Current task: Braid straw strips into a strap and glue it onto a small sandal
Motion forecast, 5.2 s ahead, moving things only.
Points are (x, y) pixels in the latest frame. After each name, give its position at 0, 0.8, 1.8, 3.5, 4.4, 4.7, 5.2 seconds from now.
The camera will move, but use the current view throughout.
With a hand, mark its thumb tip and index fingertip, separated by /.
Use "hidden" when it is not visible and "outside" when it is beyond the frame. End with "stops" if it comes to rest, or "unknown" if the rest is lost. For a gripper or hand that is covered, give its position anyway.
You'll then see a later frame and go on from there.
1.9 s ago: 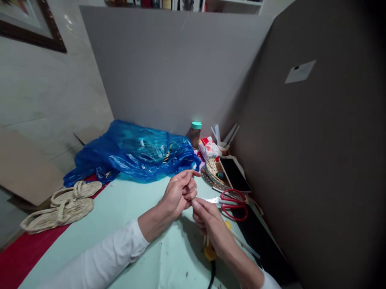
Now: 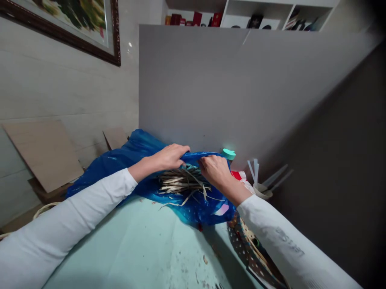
pale straw strips: hidden hidden hidden hidden (244, 183) (236, 176) (257, 169)
left hand: (184, 160)/(189, 154) (180, 159)/(188, 149) (174, 157)/(189, 150) (176, 180)/(184, 168) (176, 176)/(187, 165) (176, 176)/(188, 165) (185, 184)/(188, 176)
right hand: (200, 160)/(203, 167) (183, 174)/(184, 168) (178, 176)/(179, 169) (197, 188)/(198, 181) (239, 180)/(238, 182) (248, 175)/(250, 178) (291, 177)/(292, 181)

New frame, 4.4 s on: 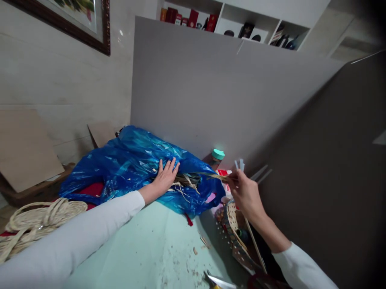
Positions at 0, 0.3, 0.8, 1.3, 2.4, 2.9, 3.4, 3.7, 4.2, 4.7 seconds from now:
pale straw strips: (232, 181) (226, 175) (245, 170) (239, 207) (201, 277) (204, 275) (199, 278) (199, 279) (206, 283) outside
blue plastic bag: (142, 170) (141, 167) (140, 168) (148, 166) stops
left hand: (170, 174)/(180, 163) (169, 174)/(181, 164) (177, 182)/(181, 174) (167, 210)/(170, 200) outside (210, 288)/(204, 288) (205, 280)/(210, 284) outside outside (200, 273)/(194, 272)
right hand: (228, 178)/(228, 181) (236, 174)/(238, 176) (272, 177)/(272, 179) (272, 228)/(271, 226) outside outside outside outside outside outside

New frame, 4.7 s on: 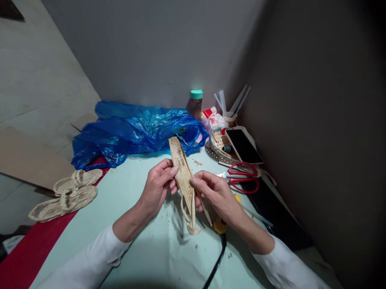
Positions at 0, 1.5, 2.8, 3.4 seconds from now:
pale straw strips: (185, 178) (191, 187) (141, 187) (174, 187)
left hand: (180, 167)/(179, 170) (189, 176)/(191, 173) (169, 207)/(191, 198) (175, 192)/(173, 205)
right hand: (192, 177)/(195, 190) (197, 176)/(197, 182) (190, 207)/(182, 210) (252, 193)/(242, 189)

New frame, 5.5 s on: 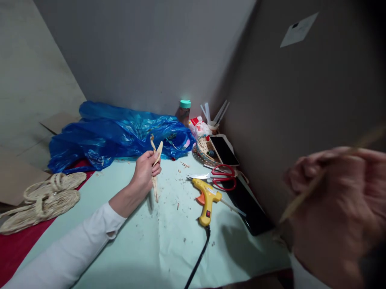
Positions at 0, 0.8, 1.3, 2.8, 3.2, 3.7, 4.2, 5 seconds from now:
pale straw strips: (155, 167) (167, 172) (164, 193) (157, 204) (149, 204) (140, 212) (138, 235) (139, 231)
red-handled scissors: (217, 177) (217, 177) (217, 177) (206, 177) (209, 177) (188, 198) (185, 217) (183, 217)
left hand: (160, 154)/(156, 159) (176, 160)/(173, 162) (174, 175)/(179, 185) (171, 179)/(172, 185) (162, 175)/(163, 177) (154, 175)/(156, 182) (156, 193)/(158, 198) (160, 200)/(165, 205)
right hand: (313, 156)/(307, 161) (235, 168)/(230, 165) (179, 175)/(176, 177) (216, 176)/(211, 176) (222, 178)/(217, 176) (179, 200)/(184, 190) (172, 213)/(178, 206) (174, 215)/(177, 208)

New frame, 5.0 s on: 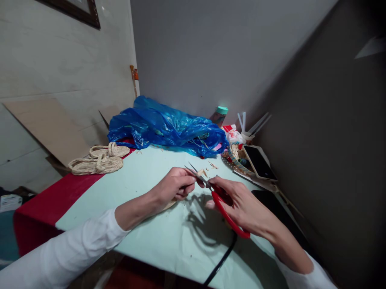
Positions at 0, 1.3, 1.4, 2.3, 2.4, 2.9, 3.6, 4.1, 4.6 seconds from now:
pale straw strips: (175, 201) (148, 271) (143, 266) (135, 235) (128, 236) (156, 154) (196, 158) (209, 174) (209, 173)
red-handled scissors: (220, 201) (213, 234) (222, 230) (244, 202) (246, 199) (253, 190) stops
small straw offcut: hidden (174, 176) (174, 176) (174, 176) (174, 176) (115, 198) hidden hidden hidden
left hand: (198, 180)/(202, 186) (184, 215)/(178, 226) (181, 210)/(178, 223) (137, 247)/(156, 261) (125, 245)/(149, 264) (176, 125)/(183, 126) (194, 128)/(207, 129) (213, 168)/(210, 161) (208, 163)/(207, 162)
right hand: (207, 199)/(210, 196) (211, 231)/(216, 240) (220, 226)/(225, 230) (210, 173)/(210, 166) (206, 174)/(206, 167) (157, 193)/(153, 187) (200, 166)/(203, 165) (211, 171)/(208, 177) (215, 175)/(213, 181)

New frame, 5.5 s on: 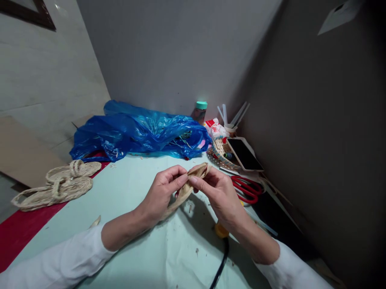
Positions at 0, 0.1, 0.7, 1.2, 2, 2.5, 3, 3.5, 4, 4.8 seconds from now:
pale straw strips: (187, 185) (187, 184) (204, 170) (185, 169) (186, 169) (189, 175) (194, 181) (195, 176) (185, 178) (181, 173)
left hand: (192, 174)/(188, 184) (191, 173)/(188, 183) (195, 178)/(187, 187) (176, 157)/(170, 152) (192, 179)/(189, 171) (189, 188)/(194, 180) (187, 197)/(200, 188) (184, 187)/(189, 183) (194, 179)/(193, 176) (181, 162)/(176, 168)
right hand: (190, 177)/(191, 179) (191, 177)/(191, 177) (218, 157)/(220, 157) (191, 173)/(198, 170) (186, 183)/(191, 177) (187, 187)/(189, 186) (188, 194)/(189, 192) (198, 188)/(197, 188) (189, 182)/(193, 196) (188, 183)/(190, 210)

